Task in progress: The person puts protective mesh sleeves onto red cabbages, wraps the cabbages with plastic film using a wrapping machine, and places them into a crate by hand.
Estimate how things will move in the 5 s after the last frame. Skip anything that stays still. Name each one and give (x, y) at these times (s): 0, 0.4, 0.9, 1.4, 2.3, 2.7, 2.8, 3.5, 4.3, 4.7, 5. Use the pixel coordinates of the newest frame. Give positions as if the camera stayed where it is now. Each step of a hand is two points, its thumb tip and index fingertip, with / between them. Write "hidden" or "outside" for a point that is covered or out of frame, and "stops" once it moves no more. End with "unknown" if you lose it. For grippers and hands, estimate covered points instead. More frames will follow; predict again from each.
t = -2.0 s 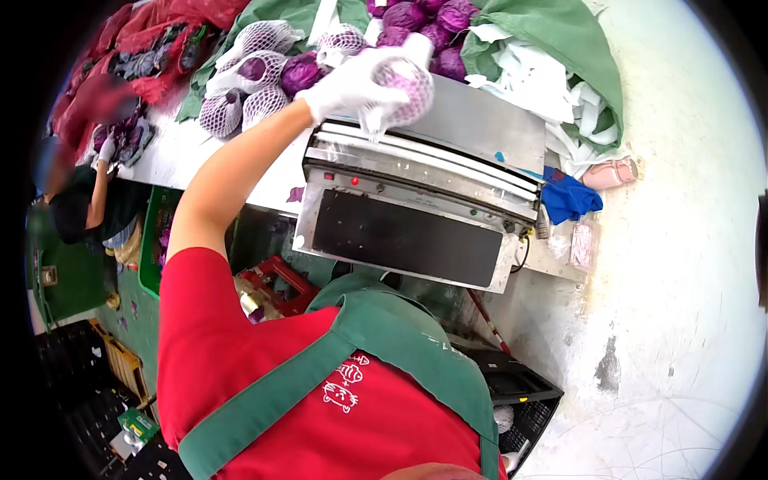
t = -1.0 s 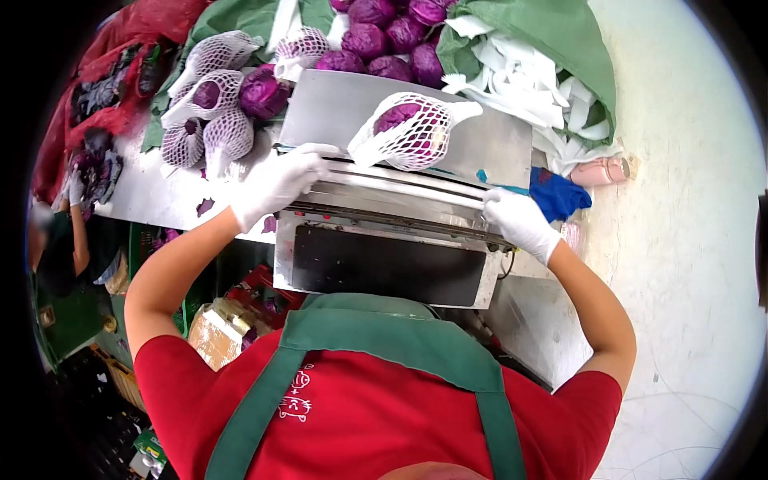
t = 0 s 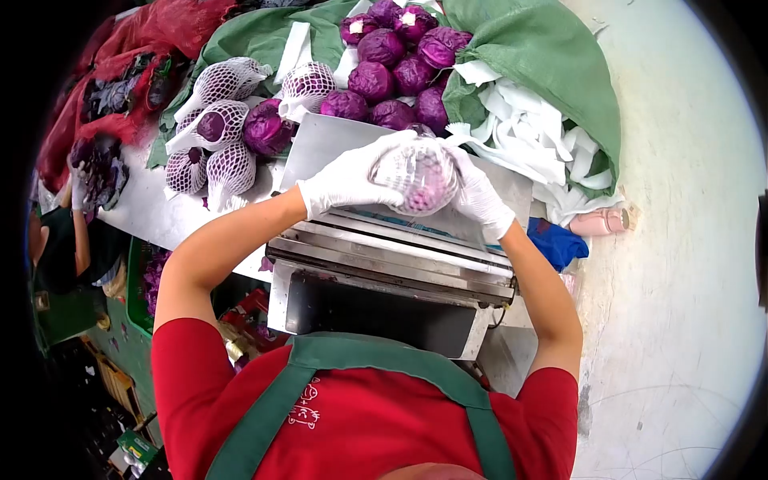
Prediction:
red cabbage in white mesh sleeve: (420, 176) (392, 325) (391, 327) (384, 350) (349, 420) hidden hidden hidden hidden hidden hidden
red cabbage in white mesh sleeve: (230, 168) (230, 168) (230, 168) (230, 168) (230, 168) (234, 161) (233, 155) (370, 154) (438, 202) (438, 202) (446, 193)
clear plastic wrapping film: (402, 206) (369, 278) (381, 282) (392, 243) (392, 243) (392, 243) (392, 243) (392, 243) (400, 254) (438, 214) (419, 220)
left hand: (396, 215)/(417, 151) (375, 293)/(391, 315) (320, 313)/(328, 329) (361, 344)/(371, 341) (349, 421)/(376, 392) (249, 175)/(209, 151) (247, 162)/(209, 153) (372, 199)/(359, 149) (327, 241)/(344, 232) (372, 217)/(389, 168) (437, 195)/(435, 176)
right hand: (439, 185)/(437, 150) (422, 350)/(407, 342) (460, 353)/(448, 361) (391, 354)/(384, 348) (365, 414)/(369, 381) outside outside/(498, 476) (579, 304)/(583, 284) (480, 276)/(466, 272) (549, 222)/(546, 209) (459, 230)/(468, 183)

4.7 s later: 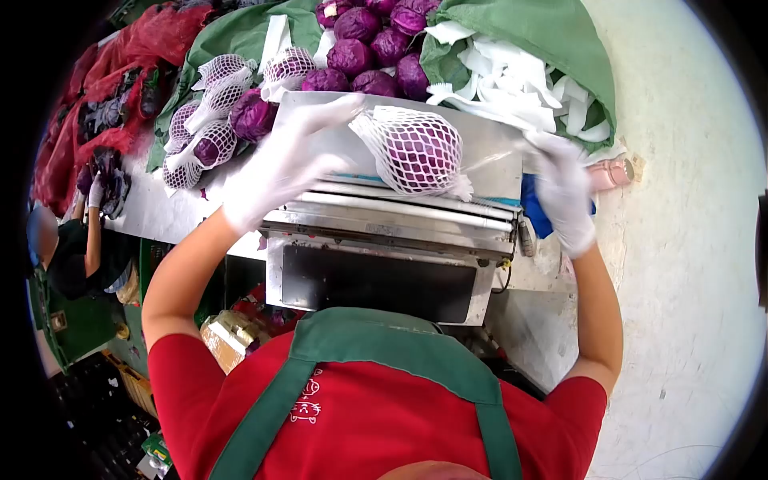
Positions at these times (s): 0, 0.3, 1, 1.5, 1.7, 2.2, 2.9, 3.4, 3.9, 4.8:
red cabbage in white mesh sleeve: (419, 152) (422, 143) (398, 288) (409, 334) (409, 336) (410, 391) hidden hidden hidden hidden
red cabbage in white mesh sleeve: (214, 144) (214, 144) (214, 144) (214, 144) (214, 144) (214, 144) (213, 141) (217, 166) (366, 116) (421, 143)
clear plastic wrapping film: (420, 168) (407, 180) (381, 239) (380, 215) (380, 215) (380, 215) (380, 215) (380, 215) (380, 215) (394, 220)
left hand: (335, 164)/(345, 114) (407, 142)/(410, 128) (316, 303)/(315, 301) (347, 326)/(350, 334) (390, 328)/(402, 327) (399, 319)/(423, 318) (222, 145)/(197, 140) (198, 158)/(206, 156) (298, 86)/(336, 83) (324, 204)/(335, 196)
right hand: (531, 156)/(523, 141) (437, 177)/(444, 131) (447, 309)/(430, 314) (423, 327)/(412, 325) (418, 320)/(407, 323) (416, 346)/(388, 338) (528, 371)/(517, 353) (560, 385)/(559, 376) (390, 86)/(358, 81) (468, 226)/(458, 220)

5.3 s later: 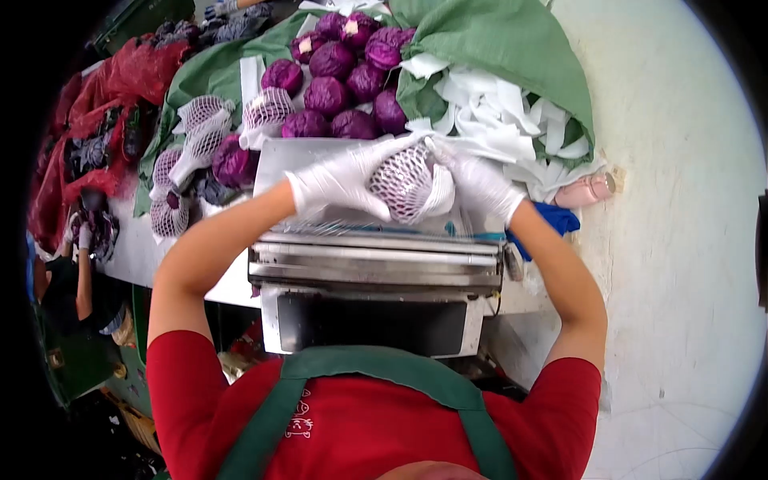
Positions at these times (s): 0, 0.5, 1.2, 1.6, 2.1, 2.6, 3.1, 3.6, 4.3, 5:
red cabbage in white mesh sleeve: (408, 182) (382, 326) (389, 363) (398, 368) (478, 418) hidden hidden hidden hidden hidden
red cabbage in white mesh sleeve: (169, 216) (169, 216) (169, 216) (169, 216) (169, 216) (161, 204) (172, 196) (391, 201) (445, 204) (398, 299)
clear plastic wrapping film: (390, 216) (358, 280) (370, 260) (370, 260) (370, 260) (370, 260) (370, 260) (370, 260) (402, 266) (381, 263)
left hand: (390, 189)/(409, 126) (363, 290)/(381, 322) (296, 352)/(302, 363) (384, 375)/(388, 367) (286, 304)/(280, 288) (171, 196)/(146, 209) (148, 200)/(161, 178) (372, 243)/(373, 160) (304, 251)/(304, 257) (375, 255)/(400, 286)
right hand: (445, 176)/(439, 140) (410, 316)/(390, 296) (451, 354)/(442, 367) (396, 358)/(390, 354) (496, 388)/(473, 400) (525, 390)/(515, 381) (570, 352)/(572, 337) (425, 173)/(414, 161) (508, 258)/(509, 263) (433, 302)/(409, 269)

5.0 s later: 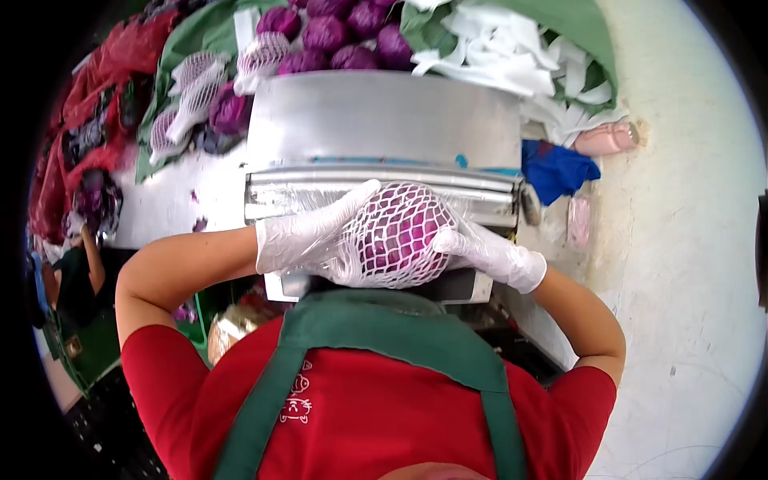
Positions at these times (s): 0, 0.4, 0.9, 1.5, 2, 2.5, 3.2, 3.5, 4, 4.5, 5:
red cabbage in white mesh sleeve: (400, 234) (387, 275) (410, 309) (422, 373) (545, 405) hidden hidden hidden hidden hidden hidden
red cabbage in white mesh sleeve: (202, 94) (202, 94) (202, 94) (202, 94) (196, 90) (202, 87) (386, 135) (370, 120) (370, 120) (396, 184) (389, 273)
clear plastic wrapping film: (384, 198) (372, 228) (373, 199) (373, 199) (373, 199) (373, 199) (373, 199) (371, 200) (382, 153) (376, 181) (361, 227)
left hand: (372, 184)/(403, 221) (300, 297)/(303, 286) (308, 305)/(315, 317) (433, 319)/(446, 324) (193, 128)/(191, 86) (212, 103)/(199, 73) (356, 149)/(411, 154) (261, 190)/(291, 173) (228, 133)/(230, 135) (366, 152)/(373, 155) (306, 294)/(308, 298)
right hand: (436, 236)/(413, 202) (432, 285)/(405, 280) (461, 309)/(448, 315) (424, 346)/(394, 348) (524, 323)/(510, 303) (512, 348)/(507, 336) (446, 111)/(434, 99) (475, 184)/(458, 157) (550, 126)/(554, 130) (420, 230)/(405, 152) (436, 291)/(404, 291)

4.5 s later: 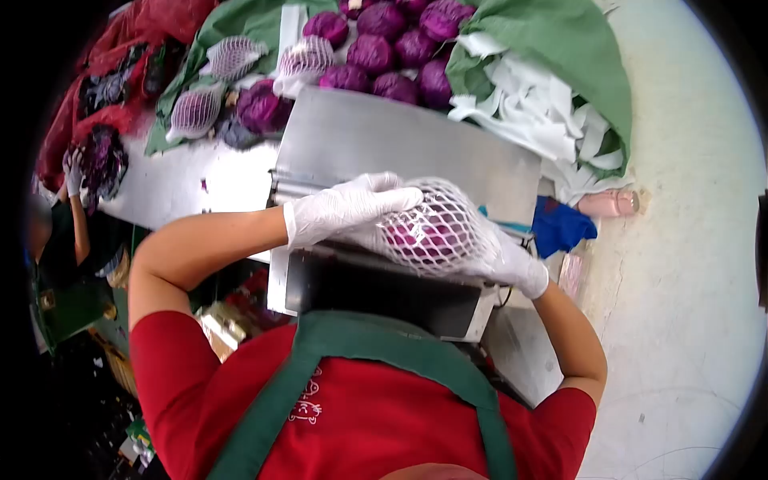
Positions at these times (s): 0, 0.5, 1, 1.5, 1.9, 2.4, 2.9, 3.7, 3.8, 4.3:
red cabbage in white mesh sleeve: (430, 227) (399, 305) (399, 337) (428, 407) (433, 454) hidden hidden hidden hidden hidden
red cabbage in white mesh sleeve: (196, 112) (196, 112) (196, 112) (196, 112) (196, 112) (201, 108) (218, 158) (291, 123) (383, 144) (453, 174)
clear plastic wrapping film: (402, 216) (376, 256) (387, 229) (387, 229) (387, 229) (387, 229) (387, 229) (387, 229) (387, 229) (405, 237)
left hand: (417, 196)/(412, 194) (317, 314)/(316, 316) (324, 326)/(327, 335) (430, 357)/(445, 354) (400, 357)/(406, 360) (207, 86)/(175, 79) (214, 148)/(182, 132) (248, 118)/(275, 82) (384, 153)/(399, 92) (292, 204)/(328, 199)
right hand: (448, 275)/(442, 198) (445, 329)/(412, 324) (432, 336)/(422, 343) (438, 342)/(439, 348) (429, 456)/(377, 452) (519, 369)/(513, 353) (529, 395)/(527, 384) (315, 64)/(312, 71) (415, 98)/(398, 92) (522, 251)/(493, 233)

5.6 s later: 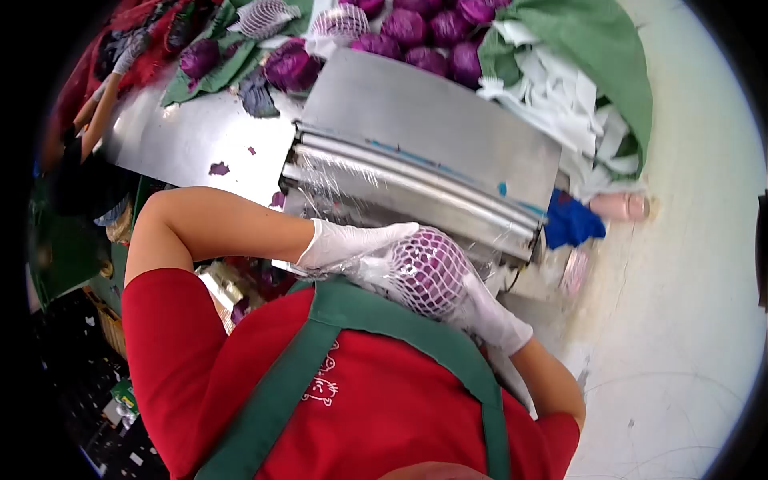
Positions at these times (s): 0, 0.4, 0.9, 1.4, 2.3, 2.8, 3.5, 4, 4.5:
red cabbage in white mesh sleeve: (426, 274) (414, 277) (406, 314) (427, 406) hidden hidden hidden hidden hidden
red cabbage in white mesh sleeve: (340, 26) (340, 26) hidden hidden (346, 24) (334, 28) (413, 23) (447, 123) (447, 123)
clear plastic wrapping film: (396, 216) (397, 222) (408, 200) (408, 200) (408, 200) (408, 200) (408, 200) (408, 200) (417, 206)
left hand: (417, 224)/(424, 279) (332, 274)/(332, 268) (350, 300)/(352, 302) (436, 363)/(442, 369) (361, 25)/(330, 2) (314, 7)/(321, 18) outside (346, 121)/(374, 94) (330, 167)/(327, 173)
right hand: (463, 271)/(437, 251) (460, 315)/(445, 309) (429, 311)/(418, 306) (460, 393)/(412, 378) (538, 343)/(536, 335) (540, 88)/(537, 76) (451, 2)/(428, 7) (527, 182)/(530, 150) (510, 245)/(507, 240)

